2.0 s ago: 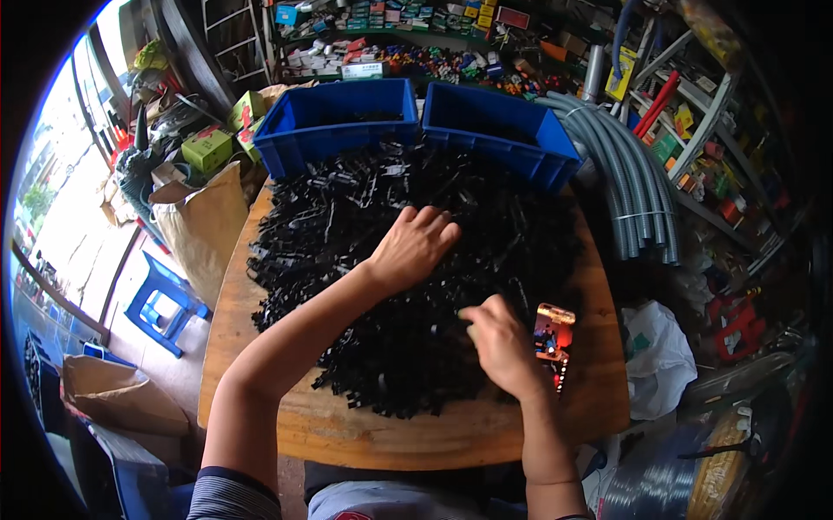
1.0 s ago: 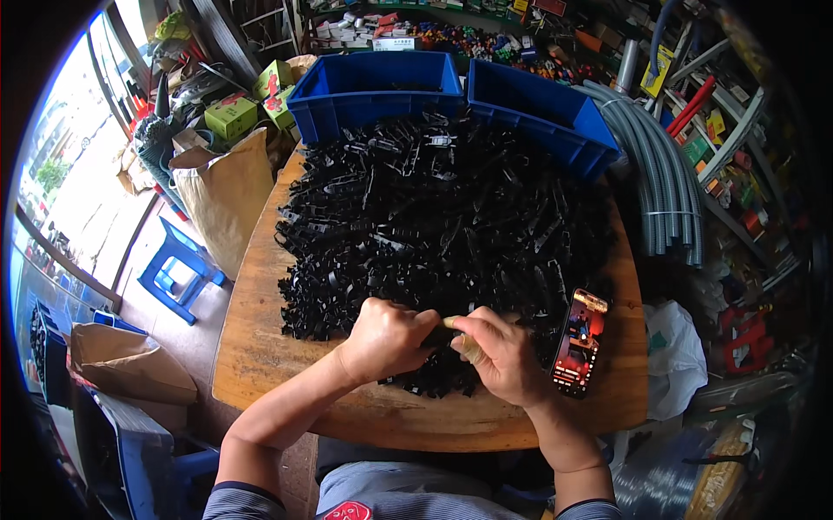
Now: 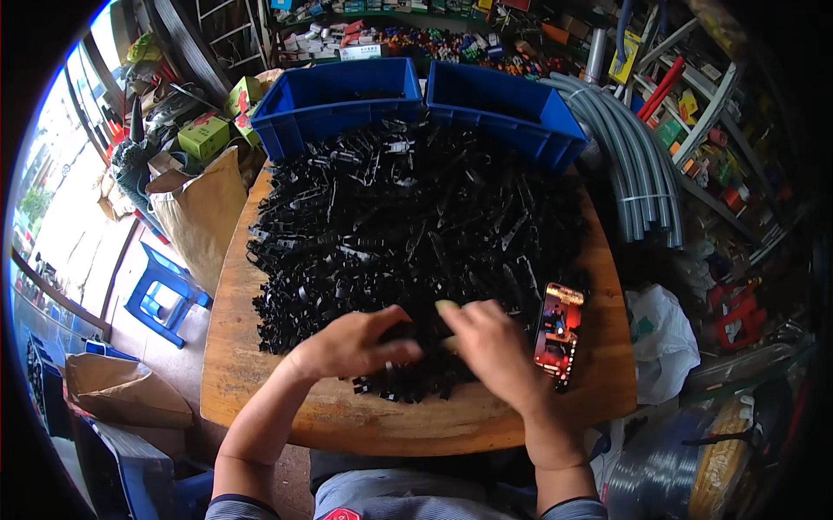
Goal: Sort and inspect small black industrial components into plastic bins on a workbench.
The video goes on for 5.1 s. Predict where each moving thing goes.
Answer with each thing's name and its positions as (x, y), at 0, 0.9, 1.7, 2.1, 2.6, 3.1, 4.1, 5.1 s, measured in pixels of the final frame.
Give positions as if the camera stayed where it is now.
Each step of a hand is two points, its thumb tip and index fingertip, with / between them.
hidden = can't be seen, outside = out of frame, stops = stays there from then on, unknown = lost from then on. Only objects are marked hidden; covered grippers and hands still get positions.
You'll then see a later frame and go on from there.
long black plastic part: hidden hidden (412, 323) (411, 333) (404, 347) hidden hidden hidden
left hand: (411, 354)/(398, 338) (449, 248)/(442, 225) (415, 328)/(398, 317) (406, 339)/(398, 323) (400, 353)/(388, 336) (480, 86)/(471, 82) (417, 325)/(418, 301) (408, 313)/(389, 324)
right hand: (460, 335)/(451, 315) (473, 306)/(470, 290) (440, 330)/(439, 313) (424, 341)/(419, 316) (429, 350)/(417, 326) (456, 328)/(456, 317) (436, 325)/(439, 312) (437, 327)/(440, 315)

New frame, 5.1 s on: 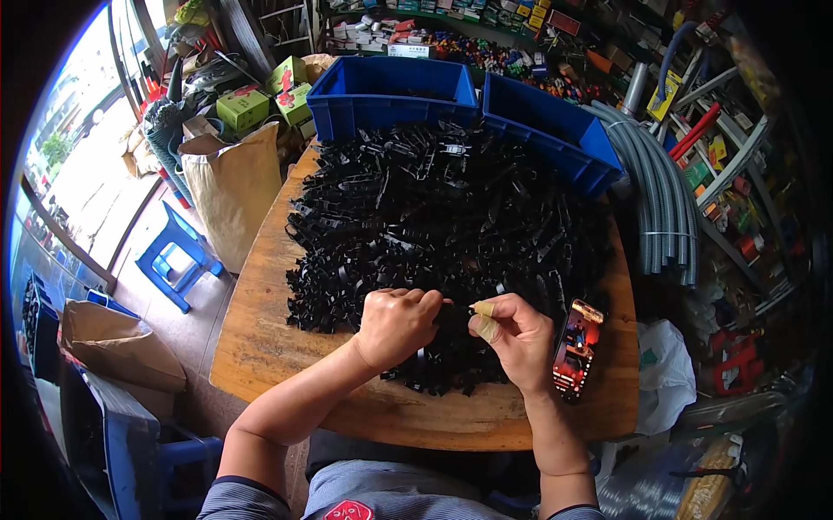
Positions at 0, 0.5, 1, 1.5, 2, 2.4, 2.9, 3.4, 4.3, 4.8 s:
long black plastic part: hidden hidden hidden hidden hidden (447, 306) (446, 317) (439, 332) hidden hidden
left hand: (444, 304)/(425, 312) (426, 316)/(417, 318) (443, 317)/(422, 310) (511, 185)/(519, 176) (471, 254)/(471, 239) (451, 316)/(429, 306) (439, 322)/(424, 313) (428, 337)/(420, 326) (526, 194)/(504, 181) (510, 232)/(513, 216)
right hand: (475, 319)/(479, 308) (450, 335)/(450, 308) (480, 322)/(478, 308) (492, 314)/(496, 309) (502, 307)/(506, 289) (483, 309)/(485, 295) (470, 323)/(469, 308) (459, 342)/(456, 326) (483, 320)/(486, 309) (480, 318)/(484, 310)

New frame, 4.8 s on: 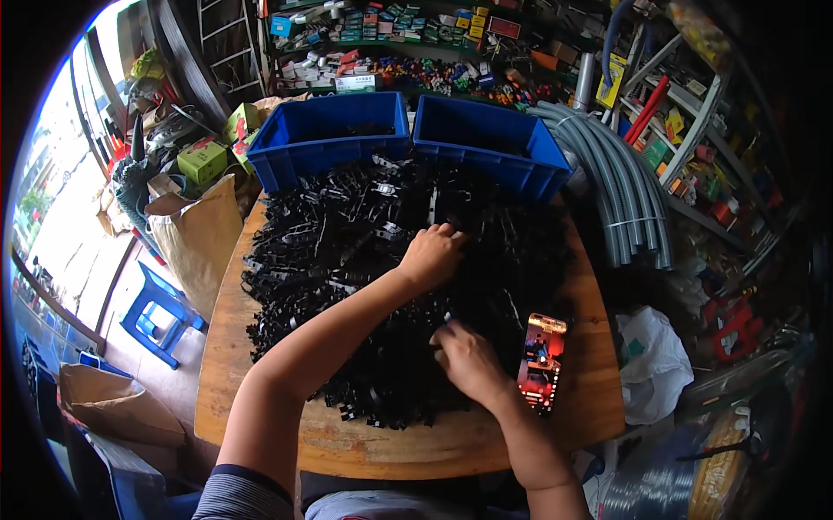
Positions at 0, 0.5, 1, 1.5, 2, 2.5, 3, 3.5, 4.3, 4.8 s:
long black plastic part: (433, 208) (389, 309) (399, 348) (392, 364) (383, 376) hidden hidden hidden hidden hidden
long black plastic part: hidden hidden hidden hidden hidden hidden (415, 231) (385, 333) (387, 367) (390, 376)
small black plastic clip: hidden hidden hidden hidden hidden hidden hidden (432, 326) (396, 366) hidden
left hand: (458, 257)/(459, 240) (390, 327)/(397, 316) (409, 352)/(382, 348) (388, 369)/(374, 359) (383, 377)/(373, 367) (459, 202)/(443, 193) (410, 264)/(413, 252) (394, 343)/(392, 325) (384, 367)/(372, 361) (386, 375)/(378, 362)
right hand: (438, 348)/(440, 340) (439, 332)/(440, 317) (418, 354)/(425, 342) (403, 374)/(399, 353) (408, 382)/(398, 357) (458, 369)/(459, 359) (455, 357)/(458, 347) (434, 336)/(436, 323) (397, 377)/(394, 355) (411, 379)/(399, 362)

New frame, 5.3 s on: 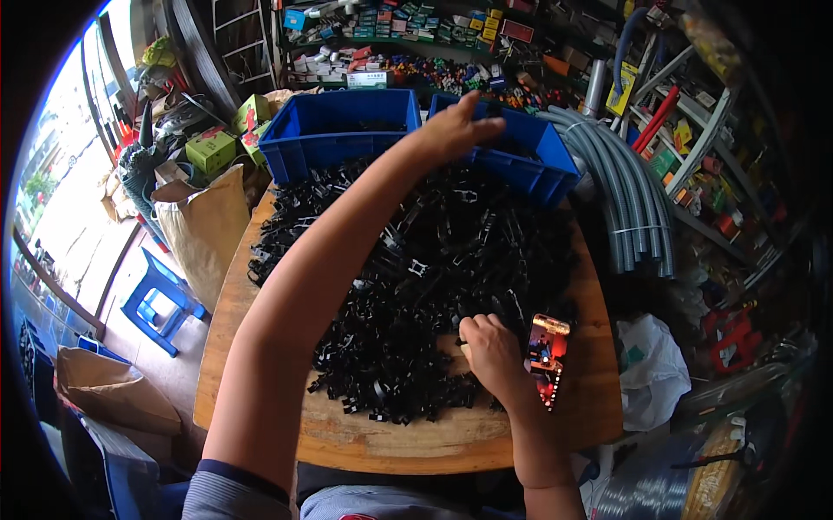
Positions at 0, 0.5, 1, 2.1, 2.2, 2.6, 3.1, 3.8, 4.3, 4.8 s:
long black plastic part: hidden hidden (398, 337) (399, 348) (398, 348) (399, 360) (384, 360) hidden hidden hidden
small black plastic clip: hidden hidden (435, 331) (416, 341) (414, 344) (412, 359) hidden hidden hidden hidden
left hand: (490, 132)/(474, 127) (434, 273)/(426, 256) (412, 342)/(403, 337) (402, 355)/(386, 346) (405, 354)/(387, 346) (394, 362)/(382, 355) (385, 361)/(378, 351) (453, 228)/(432, 219) (429, 317)/(448, 311) (396, 364)/(417, 336)
right hand: (468, 339)/(468, 337) (473, 328)/(464, 315) (435, 339)/(435, 320) (415, 351)/(412, 338) (418, 350)/(417, 338) (414, 367)/(414, 349) (402, 373)/(395, 347) (479, 390)/(486, 357) (444, 357)/(449, 340) (478, 380)/(482, 366)

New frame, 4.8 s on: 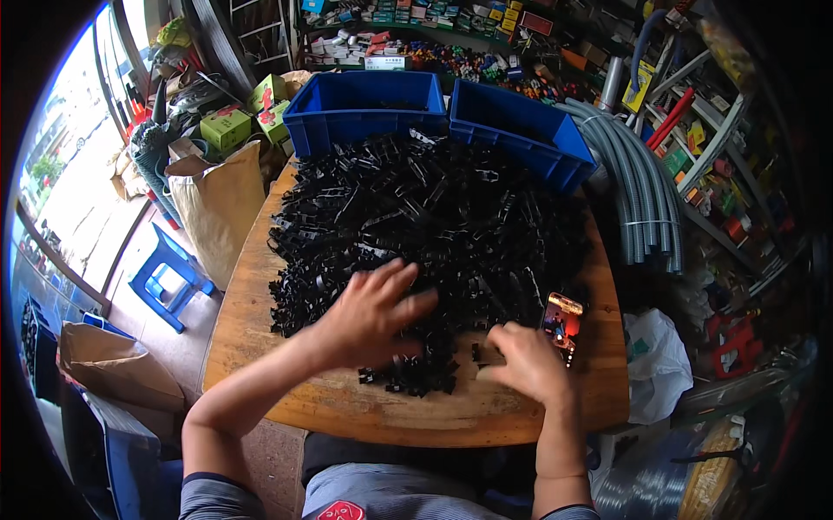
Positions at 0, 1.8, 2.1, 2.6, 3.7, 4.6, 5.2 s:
long black plastic part: hidden (376, 289) (411, 294) (423, 312) (415, 326) hidden hidden
left hand: (411, 337)/(433, 308) (378, 249)/(387, 267) (423, 297)/(422, 301) (432, 327)/(420, 320) (422, 334)/(401, 323) (486, 203)/(472, 198) (432, 227)/(435, 225)
right hand: (490, 357)/(494, 343) (440, 339)/(433, 328) (452, 310)/(448, 293) (452, 311)/(450, 298) (432, 336)/(428, 318) (456, 322)/(461, 305) (457, 302)/(460, 287)

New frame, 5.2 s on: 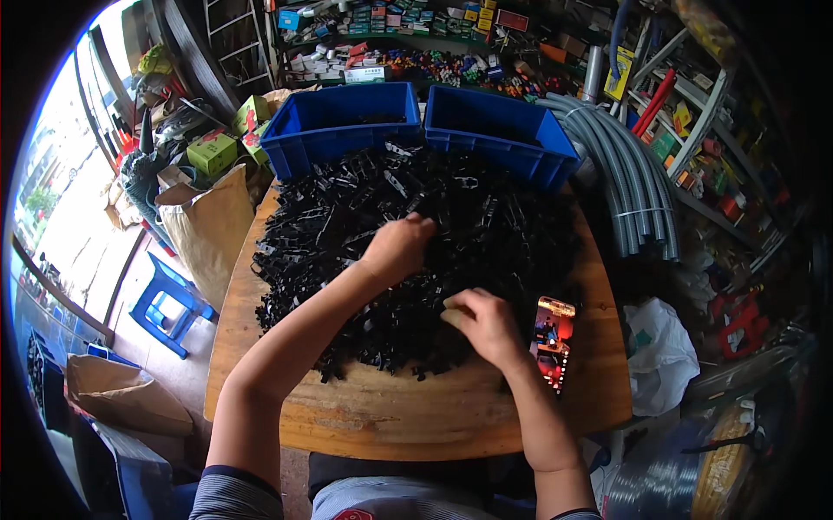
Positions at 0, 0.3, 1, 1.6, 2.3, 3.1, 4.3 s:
long black plastic part: hidden (402, 228) (396, 266) (406, 311) (408, 332) (406, 352) hidden
small black plastic clip: hidden (447, 304) (450, 295) (422, 323) (425, 330) hidden hidden
left hand: (421, 242)/(423, 239) (407, 262)/(412, 255) (401, 273)/(401, 265) (408, 324)/(404, 309) (406, 340)/(391, 331) (396, 356)/(382, 351) (411, 281)/(411, 261)
right hand: (449, 315)/(451, 300) (449, 311)/(446, 300) (452, 304)/(448, 285) (426, 328)/(423, 311) (424, 337)/(424, 316) (423, 356)/(416, 336) (449, 319)/(445, 306)

